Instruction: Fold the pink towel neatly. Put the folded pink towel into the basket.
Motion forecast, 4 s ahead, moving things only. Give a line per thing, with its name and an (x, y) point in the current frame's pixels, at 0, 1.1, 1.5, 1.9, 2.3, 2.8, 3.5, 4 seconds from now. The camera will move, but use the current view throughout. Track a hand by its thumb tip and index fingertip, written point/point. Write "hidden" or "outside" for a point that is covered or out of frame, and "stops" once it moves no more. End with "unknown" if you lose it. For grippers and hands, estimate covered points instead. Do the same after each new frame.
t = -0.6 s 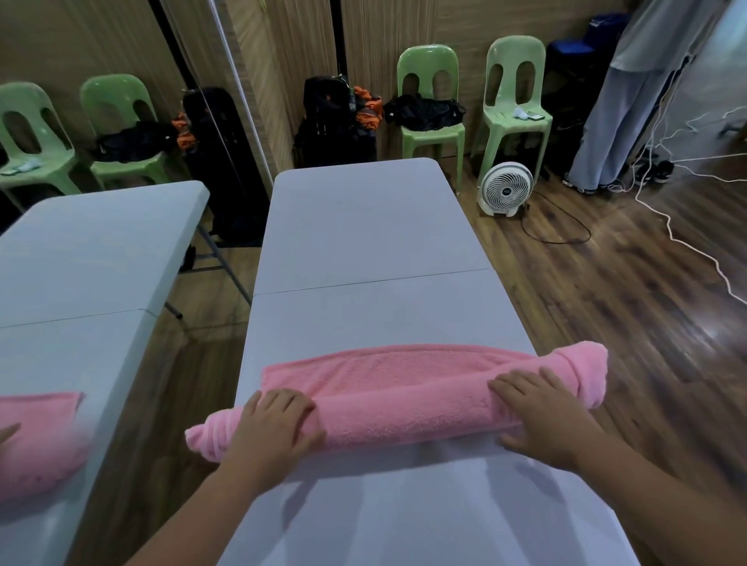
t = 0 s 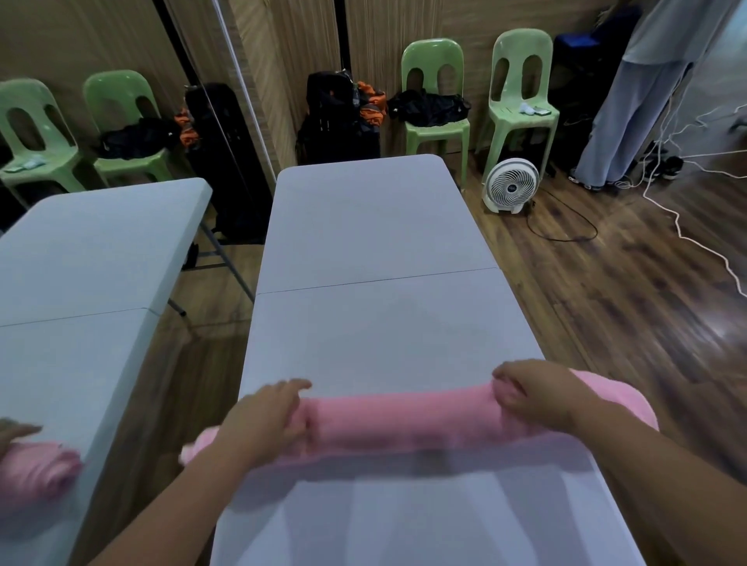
pink towel: (411, 420) (421, 431) (415, 427) (495, 361) outside outside outside outside
left hand: (305, 417)/(310, 386) (407, 462)/(406, 395) (381, 451)/(380, 378) (461, 381)/(471, 311) outside outside outside outside
right hand: (502, 389)/(494, 379) (452, 475)/(411, 400) (452, 438)/(426, 372) (547, 403)/(527, 319) outside outside outside outside

